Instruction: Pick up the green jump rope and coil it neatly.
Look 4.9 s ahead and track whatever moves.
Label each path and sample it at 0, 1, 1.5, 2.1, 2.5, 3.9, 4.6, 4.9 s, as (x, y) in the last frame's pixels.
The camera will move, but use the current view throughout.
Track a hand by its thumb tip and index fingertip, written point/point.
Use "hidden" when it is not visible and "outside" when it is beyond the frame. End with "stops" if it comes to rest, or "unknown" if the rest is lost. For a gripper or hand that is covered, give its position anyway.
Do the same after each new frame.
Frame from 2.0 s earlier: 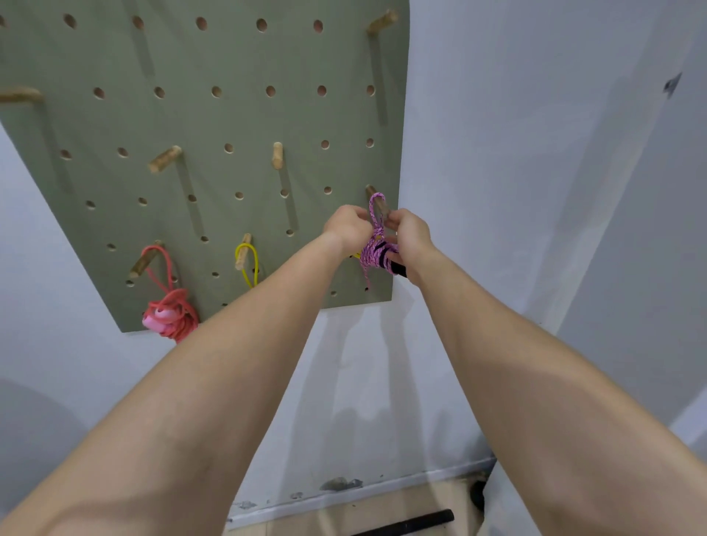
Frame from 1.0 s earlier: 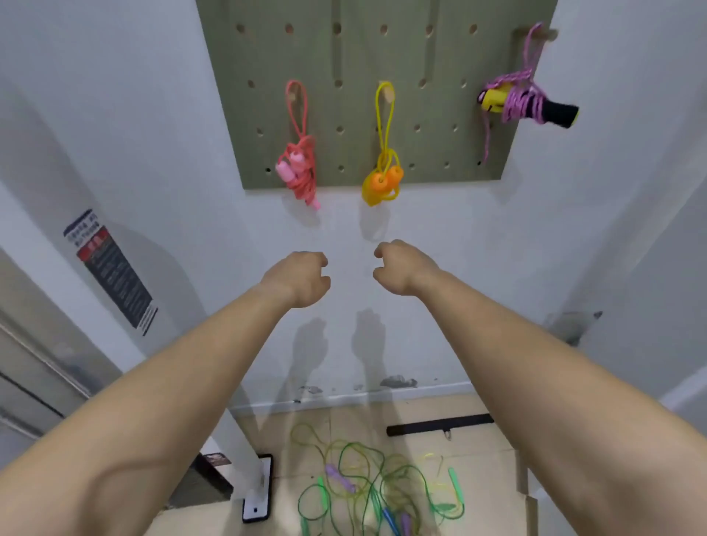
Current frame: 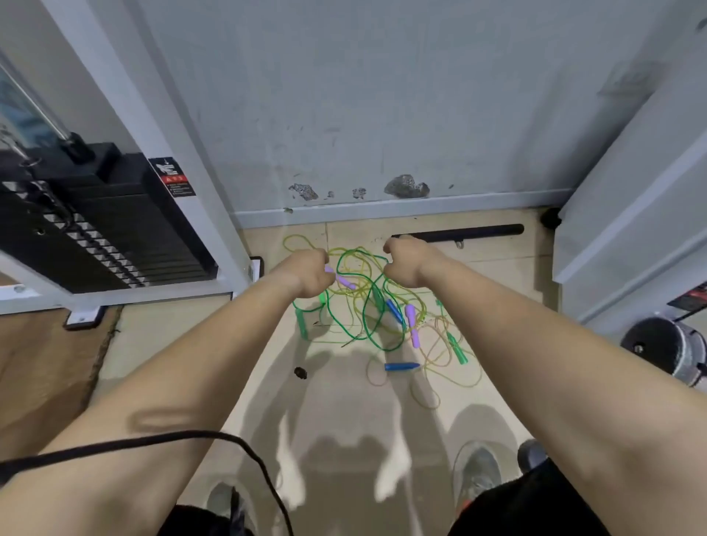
green jump rope with translucent green handles: (315, 326) (319, 325) (320, 331) (319, 318) (265, 286) (278, 249) (354, 308) (376, 331)
left hand: (330, 269)/(322, 258) (303, 337)/(314, 324) (313, 339)/(314, 342) (342, 299)/(341, 319) (278, 249)/(293, 248) (286, 205)/(287, 225) (351, 294)/(365, 303) (387, 301)/(394, 319)
right hand: (390, 265)/(390, 250) (374, 311)/(376, 303) (383, 316)/(383, 305) (342, 341)/(343, 310) (361, 331)/(366, 353) (348, 315)/(353, 347) (376, 226)/(371, 259) (398, 204)/(393, 240)

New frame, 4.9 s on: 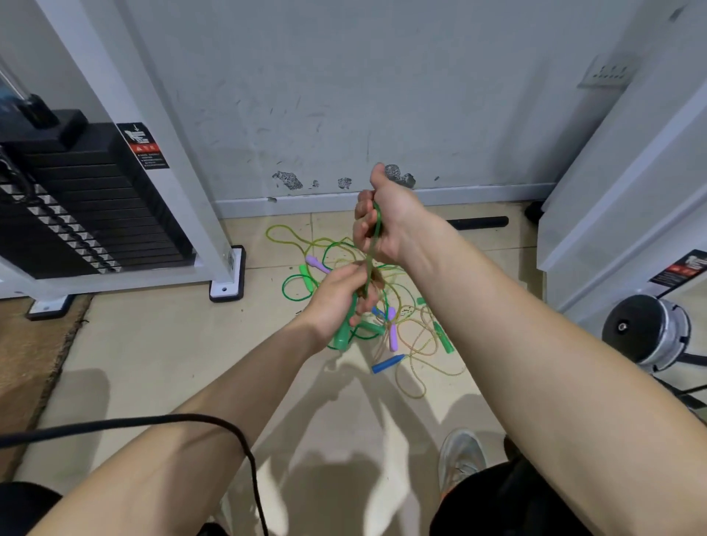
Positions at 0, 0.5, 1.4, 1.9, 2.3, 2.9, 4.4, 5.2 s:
green jump rope with translucent green handles: (356, 298) (282, 238) (330, 321) (287, 251) (255, 285) (296, 316) (388, 331) (298, 325)
left hand: (367, 268)/(375, 285) (287, 176)/(274, 191) (337, 275)/(349, 310) (293, 185)/(271, 207) (280, 263)/(288, 279) (304, 252)/(303, 279) (251, 263)/(243, 293) (308, 258)/(331, 296)
right hand: (378, 163)/(372, 198) (356, 311)/(356, 281) (351, 212)/(346, 224) (355, 329)/(347, 301) (315, 299)/(314, 321) (373, 224)/(357, 234) (373, 303)/(379, 278) (337, 300)/(343, 276)

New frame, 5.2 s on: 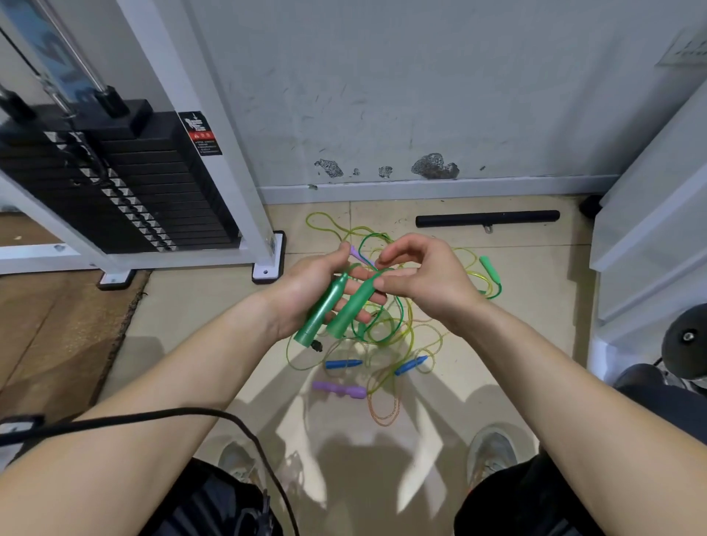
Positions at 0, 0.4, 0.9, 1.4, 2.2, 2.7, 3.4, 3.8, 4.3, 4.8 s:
green jump rope with translucent green handles: (338, 309) (334, 328) (313, 320) (339, 337) (345, 346) (349, 305) (367, 273) (363, 288) (361, 318) (363, 270)
left hand: (350, 245)/(371, 283) (357, 276)/(375, 294) (350, 277)/(365, 299) (365, 287)/(380, 313) (369, 302)/(372, 317) (344, 266)/(349, 256) (338, 264)/(331, 254) (335, 274)/(337, 259) (346, 291)/(343, 268) (329, 259)/(316, 248)
right hand: (376, 287)/(383, 264) (353, 306)/(364, 279) (370, 281)/(375, 298) (369, 297)/(383, 305) (372, 281)/(397, 285) (359, 291)/(357, 282) (348, 297)/(348, 305) (362, 299)/(368, 308) (370, 278)/(370, 295) (354, 310)/(346, 335)

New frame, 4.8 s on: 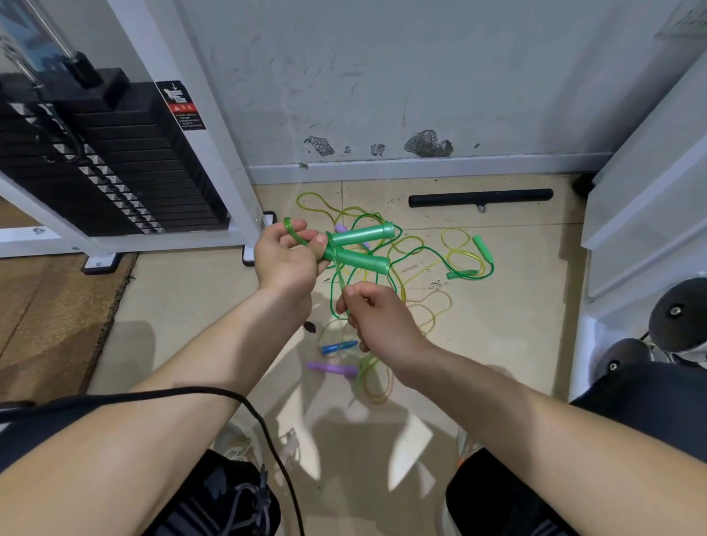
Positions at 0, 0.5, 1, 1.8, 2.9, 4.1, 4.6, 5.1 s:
green jump rope with translucent green handles: (356, 248) (369, 290) (360, 245) (357, 288) (368, 257) (365, 273) (356, 263) (347, 233)
left hand: (320, 237)/(306, 225) (344, 262)/(342, 242) (329, 235)/(325, 217) (335, 255)/(339, 239) (336, 236)/(327, 217) (341, 246)/(337, 227) (332, 234)/(334, 215) (311, 217)/(301, 201)
right hand: (346, 288)/(339, 314) (369, 276)/(369, 273) (352, 263)/(351, 274) (374, 255)/(373, 270) (383, 264)/(385, 262) (372, 274)/(374, 264) (384, 245)/(375, 242) (360, 257)/(362, 280)

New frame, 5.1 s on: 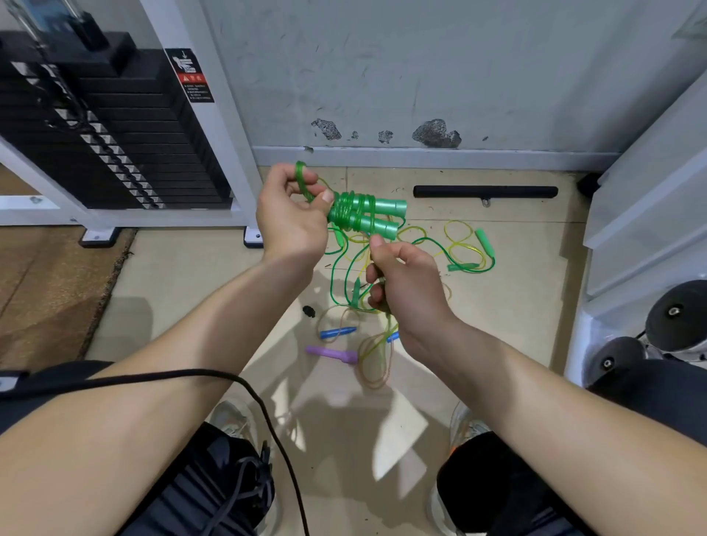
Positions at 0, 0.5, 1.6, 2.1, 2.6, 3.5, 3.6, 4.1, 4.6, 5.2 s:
green jump rope with translucent green handles: (360, 213) (359, 217) (360, 212) (359, 246) (358, 214) (365, 213) (368, 215) (370, 219) (372, 232) (379, 259)
left hand: (324, 196)/(315, 178) (325, 202)/(316, 185) (323, 198)/(313, 183) (338, 211)/(338, 192) (321, 191)/(315, 173) (329, 202)/(319, 188) (335, 204)/(325, 188) (343, 205)/(338, 195) (382, 217)/(361, 208) (381, 257)/(385, 221)
right hand: (371, 239)/(372, 261) (383, 249)/(387, 254) (365, 246)/(365, 269) (389, 242)/(393, 250) (392, 226)/(389, 225) (398, 230)/(412, 248) (401, 231)/(418, 250) (398, 230)/(412, 248) (387, 240)/(397, 258) (392, 258)/(406, 255)

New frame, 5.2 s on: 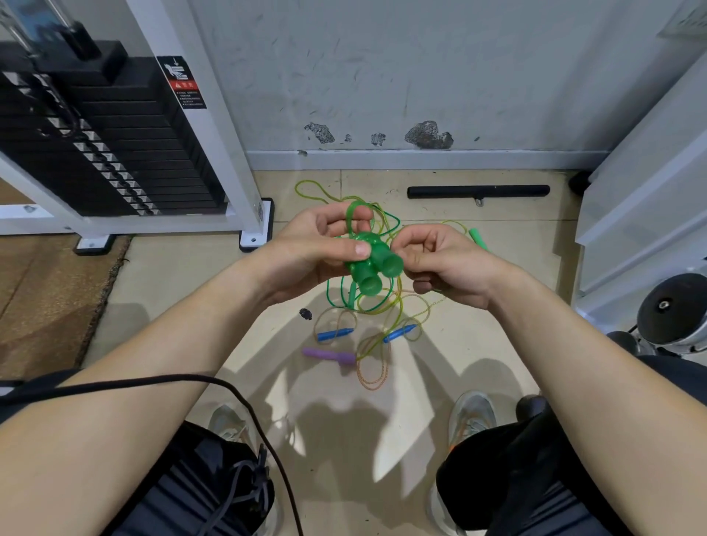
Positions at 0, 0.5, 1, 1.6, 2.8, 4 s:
green jump rope with translucent green handles: (371, 260) (379, 287) (385, 288) (394, 301) (387, 311) (365, 305)
left hand: (372, 258)/(376, 222) (386, 301)/(392, 238) (394, 298)/(386, 242) (371, 242)/(372, 254) (362, 243)/(386, 253) (337, 232)/(360, 245)
right hand: (383, 258)/(398, 255) (380, 250)/(383, 224) (391, 250)/(379, 238) (386, 239)/(388, 243) (370, 254)/(349, 251) (374, 249)/(372, 253)

